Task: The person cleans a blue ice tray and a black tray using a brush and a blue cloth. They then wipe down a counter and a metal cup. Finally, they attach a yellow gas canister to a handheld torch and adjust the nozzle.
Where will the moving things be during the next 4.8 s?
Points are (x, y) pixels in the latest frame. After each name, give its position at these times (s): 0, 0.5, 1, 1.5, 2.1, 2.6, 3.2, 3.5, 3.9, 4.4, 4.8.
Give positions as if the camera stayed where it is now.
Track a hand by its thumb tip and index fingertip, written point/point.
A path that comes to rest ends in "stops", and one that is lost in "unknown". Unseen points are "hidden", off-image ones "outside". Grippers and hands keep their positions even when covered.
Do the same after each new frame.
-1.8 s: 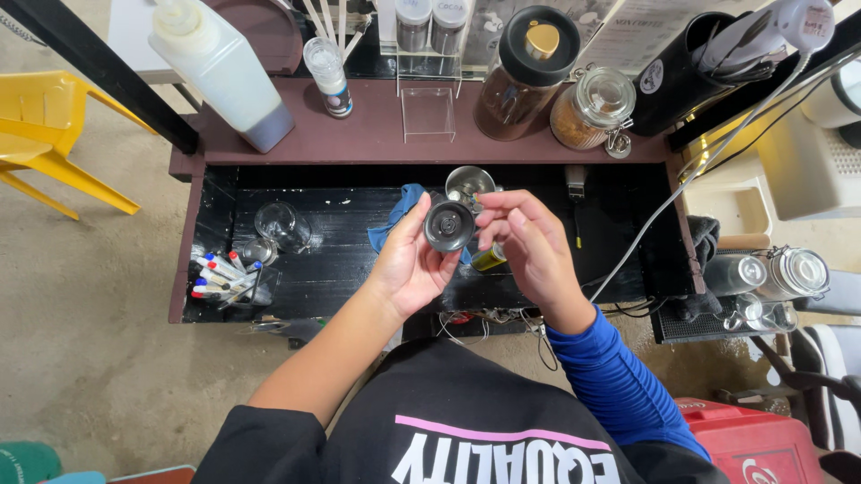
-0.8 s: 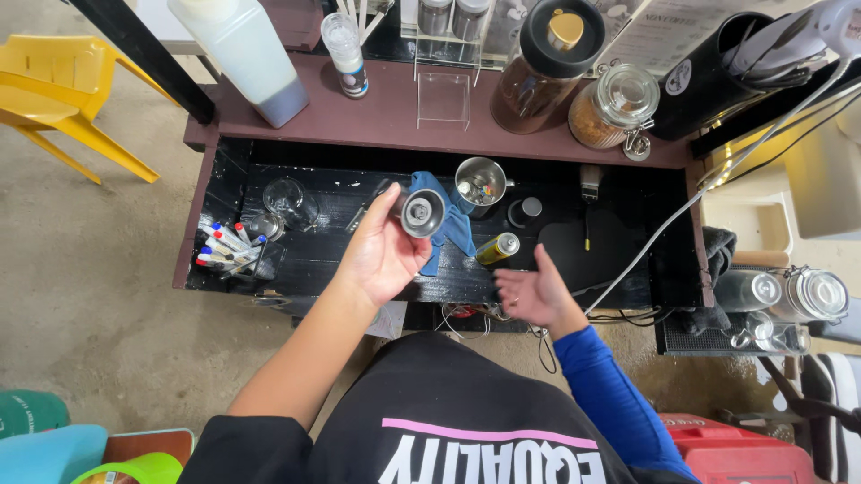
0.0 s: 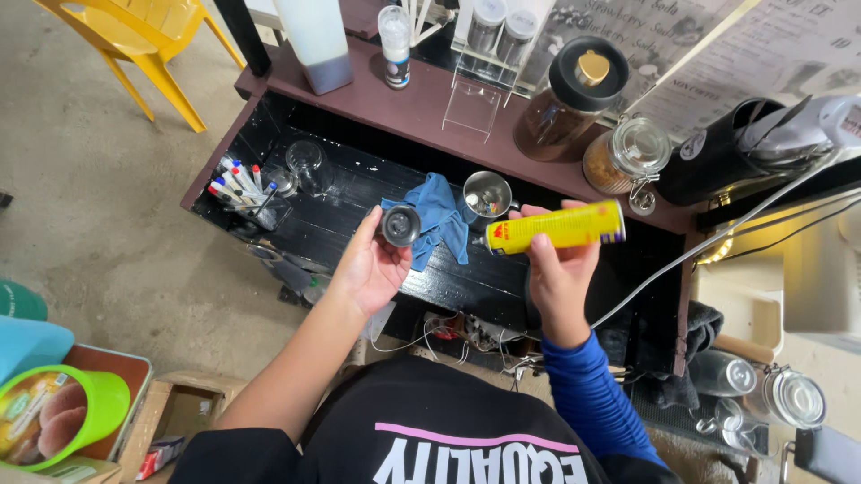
black handheld torch: (400, 225) (401, 273) (203, 317) (175, 337) (263, 323) (288, 326) (322, 355) (322, 352) (323, 347) stops
yellow gas canister: (554, 229) (492, 304) (332, 395) (259, 449) (300, 465) (318, 440) (338, 427) stops
left hand: (376, 206)/(396, 220) (382, 253)/(402, 265) (223, 314)/(245, 319) (198, 353)/(212, 344) (284, 335)/(288, 331) (307, 331)/(309, 334) (338, 353)/(339, 359) (338, 350)/(339, 356) (339, 347)/(340, 352) stops
right hand: (543, 235)/(567, 203) (456, 312)/(507, 272) (333, 424)/(356, 384) outside/(267, 432) (299, 455)/(289, 448) (319, 420)/(307, 429) (336, 402)/(323, 419) (338, 397)/(325, 419) stops

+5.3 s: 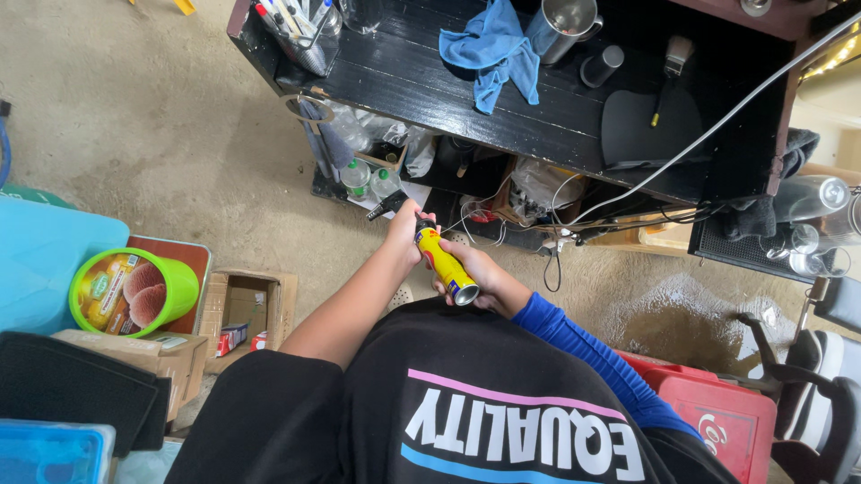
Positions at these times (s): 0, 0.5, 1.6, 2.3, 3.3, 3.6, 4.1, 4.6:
black handheld torch: (401, 204) (403, 193) (404, 177) (401, 163) stops
yellow gas canister: (445, 266) (448, 258) (449, 248) (450, 234) stops
left hand: (419, 205)/(420, 211) (420, 191)/(420, 199) (421, 178)/(420, 185) (420, 164)/(420, 172) stops
right hand: (443, 240)/(429, 263) (446, 232)/(431, 253) (448, 221)/(430, 244) (450, 207)/(433, 230) stops

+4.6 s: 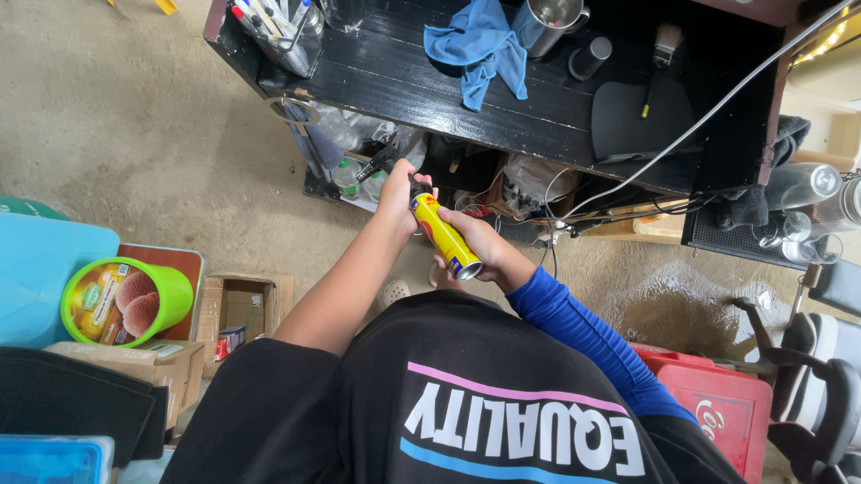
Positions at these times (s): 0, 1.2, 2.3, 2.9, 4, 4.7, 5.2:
black handheld torch: (391, 161) (416, 103) (442, 51) (406, 25) (421, 21) (422, 22) (429, 11)
yellow gas canister: (445, 237) (480, 173) (522, 100) (480, 71) (486, 67) (488, 68) (493, 68)
left hand: (413, 165)/(413, 171) (439, 103)/(441, 114) (462, 46)/(466, 57) (428, 19)/(433, 32) (442, 19)/(446, 30) (444, 20)/(448, 31) (451, 5)/(454, 20)
right hand: (443, 209)/(428, 234) (478, 143)/(459, 173) (513, 68)/(502, 106) (471, 39)/(464, 80) (479, 35)/(471, 74) (480, 37)/(472, 77) (488, 32)/(475, 73)

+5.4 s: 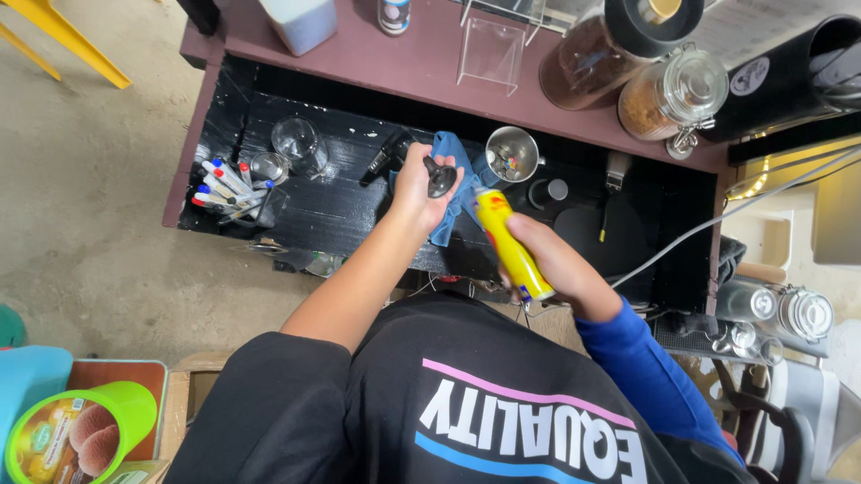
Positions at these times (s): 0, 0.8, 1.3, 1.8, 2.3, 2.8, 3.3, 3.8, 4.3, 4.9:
black handheld torch: (409, 155) (501, 223) (467, 144) (423, 93) (310, 83) (482, 69) (558, 217) (487, 175) (448, 131) (448, 127)
yellow gas canister: (511, 245) (614, 228) (608, 240) (617, 244) (597, 242) (602, 246) (604, 200) outside (675, 222) (583, 228)
left hand: (427, 145)/(432, 153) (489, 178)/(496, 185) (496, 155)/(482, 120) (461, 139)/(443, 95) (404, 255)/(466, 145) (495, 77)/(515, 73) (567, 247)/(581, 225) (500, 199)/(509, 178) (463, 139)/(473, 140) (457, 150)/(470, 134)
right hand: (516, 216)/(495, 237) (589, 230)/(625, 202) (581, 249)/(610, 219) (590, 249)/(614, 217) (574, 248)/(589, 219) (576, 255)/(589, 227) (579, 209)/(599, 172) outside (655, 217)/(651, 175) (567, 236)/(578, 205)

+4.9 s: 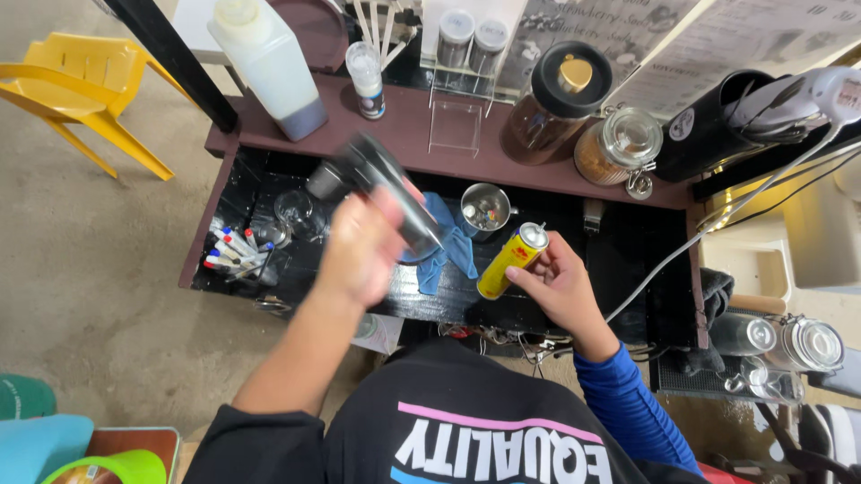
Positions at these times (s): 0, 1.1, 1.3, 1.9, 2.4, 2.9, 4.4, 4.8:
black handheld torch: (382, 186) (390, 193) (405, 207) (404, 249) (407, 266) (381, 273) (335, 225) (333, 225)
yellow gas canister: (511, 261) (528, 272) (504, 274) (458, 291) (430, 329) stops
left hand: (386, 200)/(404, 191) (411, 225)/(407, 198) (429, 234)/(424, 218) (423, 275)/(416, 260) (425, 298)/(424, 270) (405, 307)/(393, 274) (347, 238)/(356, 232) (352, 239)/(354, 226)
right hand: (513, 273)/(520, 246) (522, 281)/(528, 251) (496, 283)/(504, 254) (453, 298)/(462, 272) (474, 273)/(471, 228) (391, 268)/(366, 258) (402, 268)/(393, 239) (406, 265)/(398, 240)

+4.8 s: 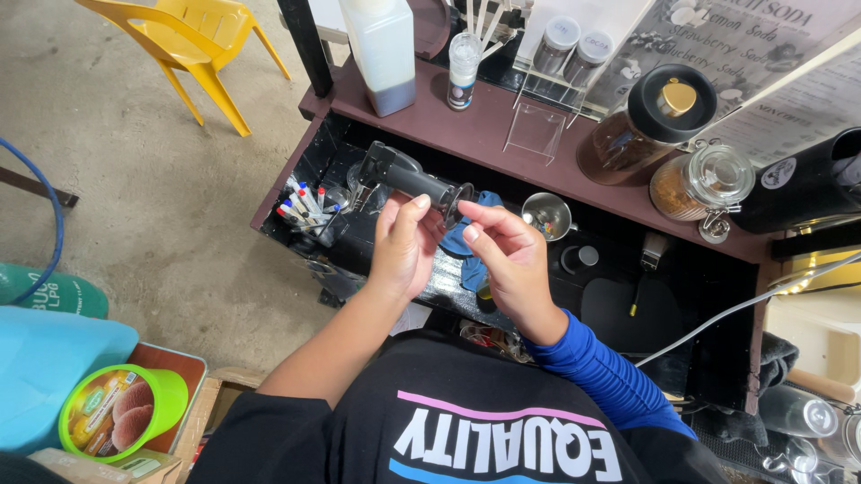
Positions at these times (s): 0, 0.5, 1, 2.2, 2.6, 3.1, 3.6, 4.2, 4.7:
black handheld torch: (409, 181) (410, 183) (402, 189) (149, 341) (151, 336) (148, 328) (136, 334) (280, 252) (437, 176)
left hand: (423, 199)/(426, 188) (428, 202)/(430, 189) (418, 205)/(418, 193) (199, 320)/(155, 317) (203, 323)/(164, 311) (197, 316)/(155, 313) (193, 316)/(159, 306) (317, 283)/(301, 245) (434, 211)/(413, 191)
right hand: (469, 233)/(465, 209) (459, 222)/(468, 208) (444, 221)/(453, 216) (219, 278)/(206, 284) (220, 286)/(205, 296) (233, 294)/(228, 289) (219, 310)/(212, 306) (269, 238)/(251, 239) (485, 121)/(432, 139)

